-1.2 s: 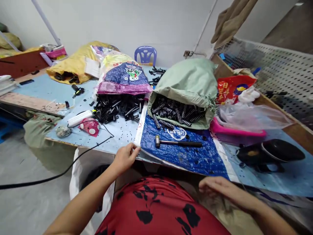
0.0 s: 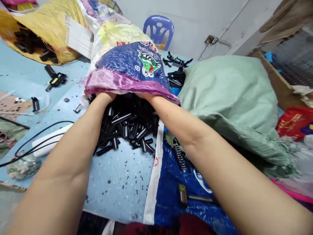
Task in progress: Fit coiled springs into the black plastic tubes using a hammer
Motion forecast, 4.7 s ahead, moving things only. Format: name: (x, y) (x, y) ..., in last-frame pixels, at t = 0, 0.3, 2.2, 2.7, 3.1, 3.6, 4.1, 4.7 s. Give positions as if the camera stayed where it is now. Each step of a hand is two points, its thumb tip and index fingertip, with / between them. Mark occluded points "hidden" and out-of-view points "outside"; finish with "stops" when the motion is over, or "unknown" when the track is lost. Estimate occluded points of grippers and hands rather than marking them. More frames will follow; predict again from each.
black plastic tube: hidden hidden hidden (153, 147) (159, 148) (176, 208) (191, 199) (199, 209)
black and silver coiled spring: (179, 157) (179, 157) hidden (180, 154) (214, 186) (215, 210) (203, 199) (203, 221)

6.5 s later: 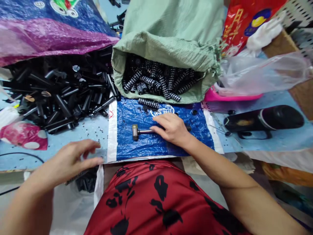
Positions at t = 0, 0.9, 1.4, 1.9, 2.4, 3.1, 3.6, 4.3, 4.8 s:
small hammer with black grip: (160, 131) (161, 129) (161, 129) (161, 129) (161, 129) (160, 129) (147, 124) (155, 134) (159, 131)
black plastic tube: hidden hidden (133, 121) (131, 126) (138, 129) (120, 122) (118, 127) hidden hidden
black and silver coiled spring: (148, 103) (163, 117) (155, 120) (141, 127) (141, 134) (121, 123) hidden hidden hidden
right hand: (152, 125)/(152, 120) (168, 98)/(160, 109) (159, 105)/(146, 110) (141, 147)/(145, 112) (137, 148)/(137, 123) (149, 134)/(149, 124) (145, 127)/(142, 126) (146, 137)/(147, 133) (175, 97)/(174, 93)

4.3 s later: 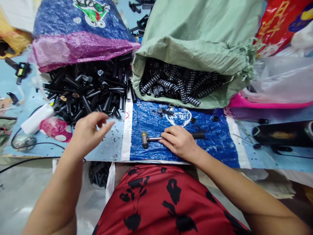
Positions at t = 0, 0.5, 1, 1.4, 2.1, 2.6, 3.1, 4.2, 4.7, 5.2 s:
small hammer with black grip: (172, 138) (177, 136) (177, 136) (177, 136) (177, 136) (177, 136) (174, 133) (171, 130) (178, 135) (178, 135)
black plastic tube: hidden hidden hidden (147, 124) (152, 129) (155, 132) (135, 130) (121, 146) hidden hidden
black and silver coiled spring: hidden hidden (216, 97) (187, 127) (166, 132) (158, 137) (136, 131) hidden hidden hidden
left hand: (111, 125)/(108, 123) (110, 103)/(107, 102) unknown
right hand: (161, 140)/(162, 136) (195, 101)/(194, 97) (211, 96)/(210, 94) (194, 106)/(176, 112) (159, 150)/(171, 118) (153, 149)/(157, 123) (171, 136)/(167, 134) (168, 132)/(166, 128) (191, 106)/(190, 104) (212, 92)/(213, 89)

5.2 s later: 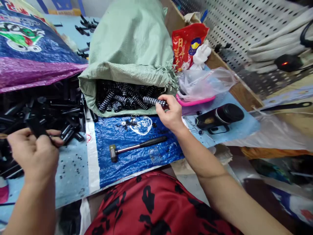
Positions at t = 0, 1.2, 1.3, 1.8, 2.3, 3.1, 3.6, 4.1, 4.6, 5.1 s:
small hammer with black grip: (138, 146) (138, 146) (138, 146) (138, 146) (132, 141) (138, 151) (136, 149) stops
black plastic tube: (39, 131) (115, 147) (119, 148) (115, 146) (107, 147) (50, 222) hidden hidden hidden hidden
black plastic tube: hidden hidden hidden hidden hidden hidden (57, 133) (106, 144) (108, 144) (109, 145)
black and silver coiled spring: (155, 102) (124, 152) (122, 155) (117, 147) hidden hidden hidden hidden hidden hidden
black and silver coiled spring: hidden hidden hidden hidden hidden hidden hidden (142, 129) (134, 140) (117, 146)
left hand: (56, 137)/(43, 136) (113, 141)/(121, 148) (118, 142)/(123, 147) (118, 146)/(116, 143) (113, 149)/(107, 149) (79, 188)/(78, 179) (66, 133)/(61, 137) (106, 146)/(102, 150) (120, 141)/(115, 140) (120, 144)/(117, 147)
right hand: (156, 104)/(157, 101) (123, 171)/(123, 138) (123, 172)/(123, 143) (127, 169)/(126, 137) (136, 144)/(132, 141) (138, 152)/(137, 149) (142, 110)/(143, 106) (144, 116)/(137, 120) (135, 122)/(126, 130) (122, 164)/(120, 132)

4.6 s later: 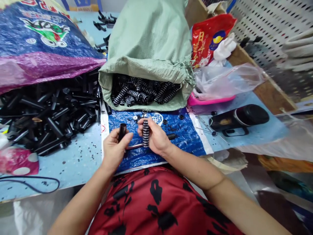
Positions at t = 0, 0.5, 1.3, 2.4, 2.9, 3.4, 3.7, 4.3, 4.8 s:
small hammer with black grip: (149, 142) (149, 142) (149, 142) (134, 151) (136, 146) (143, 140) stops
black plastic tube: (122, 134) (122, 135) (121, 138) (114, 137) hidden hidden hidden hidden hidden
black plastic tube: hidden hidden hidden hidden hidden (44, 127) (89, 130) (120, 135) (123, 137)
black and silver coiled spring: (146, 133) (130, 136) (122, 140) (115, 137) hidden hidden hidden hidden hidden
black and silver coiled spring: hidden hidden hidden hidden hidden hidden (139, 91) (142, 132) (131, 139)
left hand: (133, 133)/(128, 132) (134, 135)/(130, 138) (124, 134)/(122, 132) (115, 145)/(107, 144) (65, 126)/(51, 136) (54, 129)/(53, 127) (93, 124)/(92, 121) (131, 133)/(127, 134) (129, 134)/(130, 139)
right hand: (148, 116)/(138, 123) (134, 153)/(134, 123) (134, 157)/(132, 132) (139, 152)/(136, 149) (135, 143)/(135, 139) (134, 97)/(134, 92) (141, 92)/(143, 90) (141, 114)/(132, 121) (131, 156)/(130, 125)

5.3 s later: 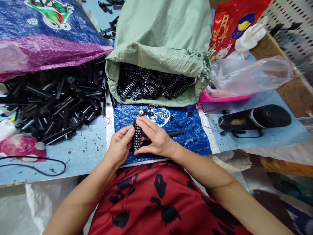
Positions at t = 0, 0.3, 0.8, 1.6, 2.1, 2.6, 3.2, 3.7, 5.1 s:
small hammer with black grip: (156, 138) (149, 139) (147, 126) (150, 137) (150, 136) (150, 136) (150, 136) (150, 136) (147, 127)
black plastic tube: (134, 134) (120, 127) (118, 127) hidden hidden hidden hidden hidden hidden
black plastic tube: hidden hidden hidden hidden hidden (87, 129) (127, 128) (128, 130) (117, 134)
black and silver coiled spring: (137, 136) (121, 127) hidden hidden hidden hidden hidden hidden hidden
black and silver coiled spring: hidden hidden hidden hidden hidden (126, 105) (150, 126) (136, 128) (118, 134)
left hand: (136, 128)/(138, 127) (127, 127)/(125, 124) (125, 130)/(119, 129) (78, 146)/(75, 147) (59, 139)/(58, 131) (90, 129)/(85, 124) (132, 125)/(131, 130) (141, 130)/(136, 130) (124, 135)/(117, 132)
right hand: (135, 155)/(136, 121) (145, 143)/(144, 132) (147, 128)/(146, 129) (145, 140)/(146, 136) (127, 92)/(122, 92) (131, 107)/(130, 104) (151, 107)/(138, 115) (136, 149)/(138, 114) (145, 131)/(143, 129)

